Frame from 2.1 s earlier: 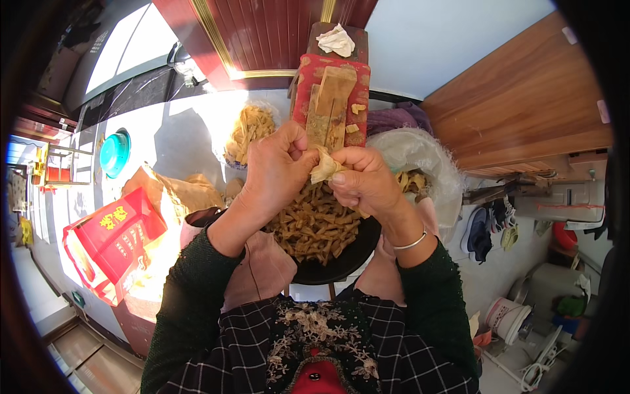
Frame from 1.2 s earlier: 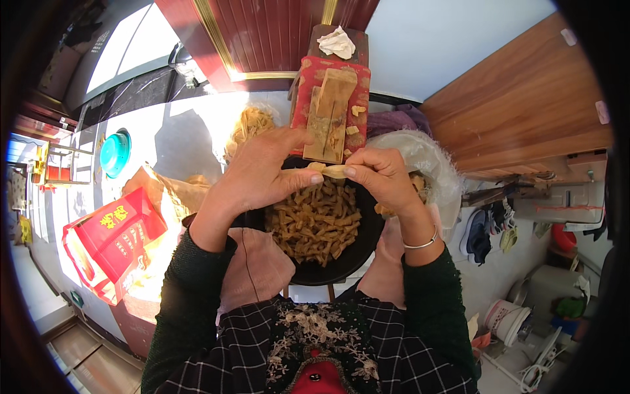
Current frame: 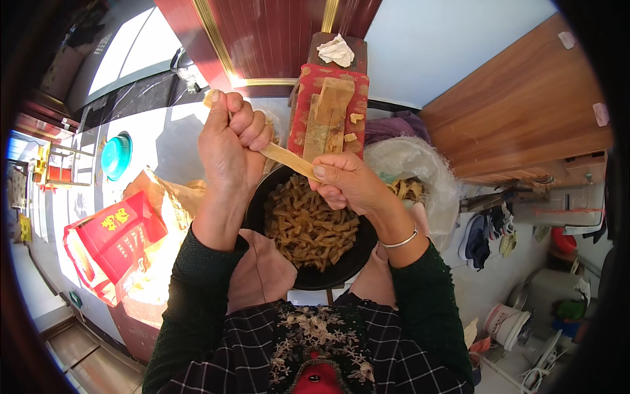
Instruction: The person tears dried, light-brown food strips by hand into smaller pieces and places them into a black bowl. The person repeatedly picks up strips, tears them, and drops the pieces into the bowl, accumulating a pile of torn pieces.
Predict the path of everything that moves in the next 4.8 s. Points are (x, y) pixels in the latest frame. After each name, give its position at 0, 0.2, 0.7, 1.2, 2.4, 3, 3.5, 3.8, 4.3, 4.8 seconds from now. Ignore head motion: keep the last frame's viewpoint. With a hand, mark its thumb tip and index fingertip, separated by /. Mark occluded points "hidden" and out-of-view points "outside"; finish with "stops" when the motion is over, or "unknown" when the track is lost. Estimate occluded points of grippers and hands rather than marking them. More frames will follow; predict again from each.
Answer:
long light-brown food strip: (293, 162) (301, 150) (305, 157) (293, 174) (336, 167) (334, 188) (323, 148) (318, 162) (288, 161) (327, 168)
left hand: (216, 91)/(231, 109) (245, 133)/(266, 127) (294, 174)/(321, 145) (278, 163)/(284, 161) (299, 163)/(277, 181) (320, 198)/(310, 196) (306, 150)/(301, 143) (334, 167)/(326, 166) (211, 113)/(248, 122) (309, 169)/(316, 158)
right hand: (317, 163)/(313, 185) (332, 166)/(315, 172) (303, 167)/(308, 170) (298, 174)/(311, 180) (368, 166)/(368, 171) (348, 182)/(355, 188) (335, 147)/(343, 150) (321, 153)/(317, 170) (327, 170)/(316, 188) (330, 160)/(329, 177)

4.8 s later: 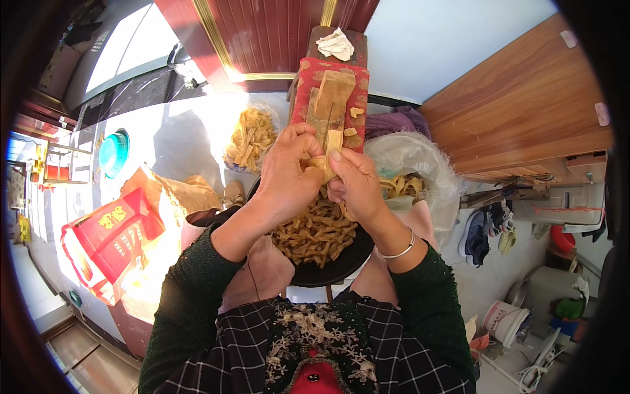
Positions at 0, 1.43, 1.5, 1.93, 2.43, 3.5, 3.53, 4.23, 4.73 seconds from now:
long light-brown food strip: (328, 163) (325, 168) (324, 176) (332, 112) (326, 160) (326, 177) (325, 178) (324, 155) (320, 158)
left hand: (309, 163)/(316, 152) (317, 176)/(308, 161) (328, 187)/(321, 168) (316, 118)/(312, 112) (321, 137)/(324, 146) (303, 156)/(309, 156) (303, 157)/(309, 157) (318, 156)/(307, 158) (295, 151)/(282, 172)
right hand: (331, 154)/(330, 172) (345, 166)/(346, 170) (336, 171)/(339, 172) (343, 110)/(344, 118) (324, 131)/(314, 148) (328, 154)/(329, 166) (326, 155)/(327, 165) (336, 158)/(330, 154) (346, 158)/(345, 163)

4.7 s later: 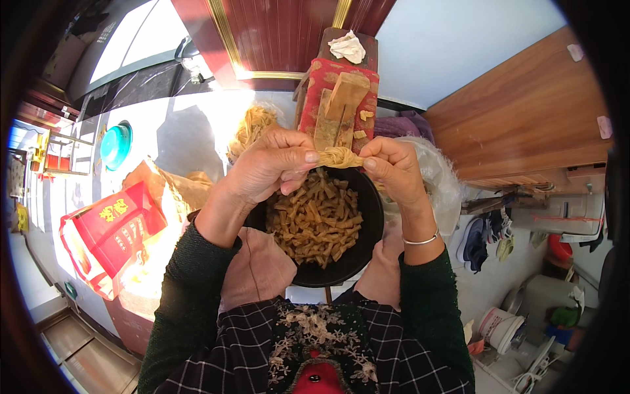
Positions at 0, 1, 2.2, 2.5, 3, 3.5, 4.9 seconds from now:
long light-brown food strip: (339, 158) (275, 125) (353, 186) (390, 135) (358, 146) (315, 166) (347, 170)
left hand: (317, 149)/(302, 169) (267, 118)/(258, 126) (322, 180)/(315, 185) (334, 183)/(323, 190) (352, 174)/(361, 154) (257, 104)/(281, 116) (325, 160)/(320, 162)
right hand: (363, 159)/(361, 164) (301, 132)/(301, 132) (365, 179)/(354, 166) (382, 146)/(364, 149) (362, 156)/(347, 187) (341, 168)/(326, 187) (361, 174)/(352, 169)

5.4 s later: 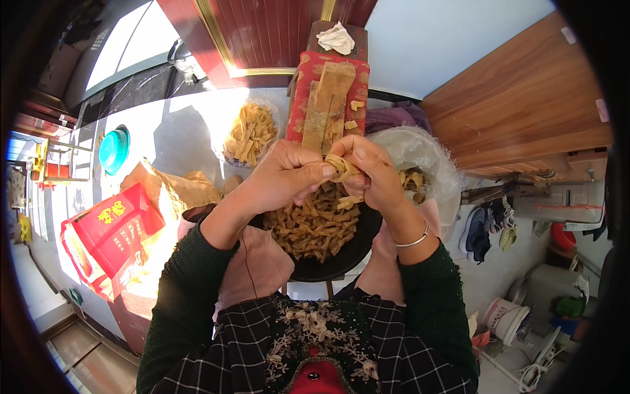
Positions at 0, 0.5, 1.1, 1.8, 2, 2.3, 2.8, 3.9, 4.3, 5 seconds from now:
long light-brown food strip: (338, 168) (328, 179) (328, 152) (343, 159) (336, 138) (324, 128) (320, 135) hidden hidden hidden
long light-brown food strip: hidden hidden hidden hidden hidden hidden hidden (385, 178) (385, 178) (402, 169)
left hand: (328, 167)/(308, 186) (335, 188)/(319, 162) (313, 159)/(307, 152) (328, 173)/(317, 154) (329, 151)/(319, 135) (314, 133)/(310, 121) (308, 141)/(301, 131) (259, 72)/(258, 73) (338, 229)/(338, 224) (307, 278)/(304, 275)
right hand: (351, 158)/(341, 159) (337, 173)/(343, 183) (343, 151)/(347, 155) (357, 115)/(354, 131) (351, 116)/(342, 129) (342, 125)/(342, 131) (338, 130)/(343, 133) (397, 113)/(393, 123) (422, 129)/(422, 132) (410, 152)/(407, 153)

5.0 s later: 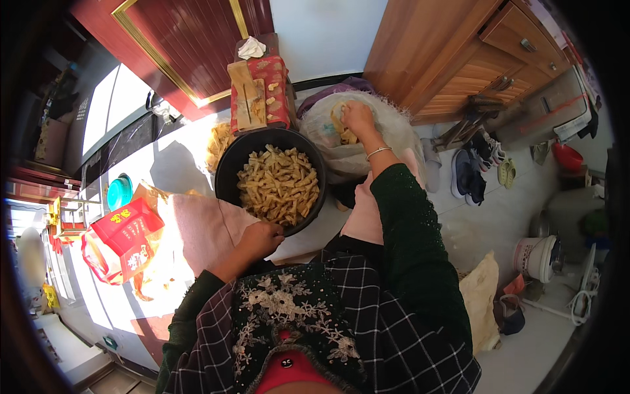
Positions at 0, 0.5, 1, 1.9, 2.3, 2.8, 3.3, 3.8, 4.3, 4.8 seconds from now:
long light-brown food strip: (341, 123) (343, 115) (246, 142) (243, 147) (221, 154) (216, 115) (248, 114) (248, 122) (245, 112) (257, 130)
left hand: (284, 238)/(281, 236) (285, 225)/(285, 202) (122, 167)/(134, 141) (282, 194)/(284, 184) (221, 141)/(249, 147) (206, 104)/(222, 91) (240, 115)/(238, 113) (244, 124)/(240, 125) (241, 117)/(235, 135) (258, 138)/(254, 138)
right hand: (347, 109)/(347, 111) outside (290, 97)/(320, 110) (245, 151)/(234, 164) (238, 159)/(243, 178) (228, 121)/(230, 117) (251, 109)/(258, 117) (257, 120)/(252, 124) (259, 113)/(258, 117) (267, 129)/(272, 131)

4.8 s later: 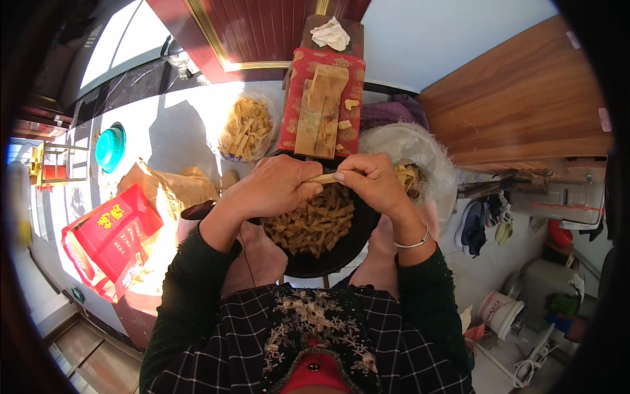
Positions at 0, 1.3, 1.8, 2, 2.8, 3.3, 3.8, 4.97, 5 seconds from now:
long light-brown food strip: (327, 178) (292, 156) (324, 168) (319, 172) (323, 160) (322, 173) (319, 141) (320, 152) (320, 155)
left hand: (323, 188)/(313, 178) (221, 120)/(252, 119) (307, 162)/(310, 156) (305, 163)/(309, 160) (309, 164)/(289, 182) (319, 184)/(309, 175) (303, 144)/(294, 140) (293, 160)/(313, 145) (294, 158)/(312, 146)
right hand: (336, 175)/(339, 178) (317, 169)/(303, 178) (325, 160)/(328, 174) (322, 170)/(326, 174) (339, 157)/(332, 156) (333, 170)/(337, 174) (338, 134)/(342, 136) (318, 152)/(315, 169) (321, 150)/(319, 171)

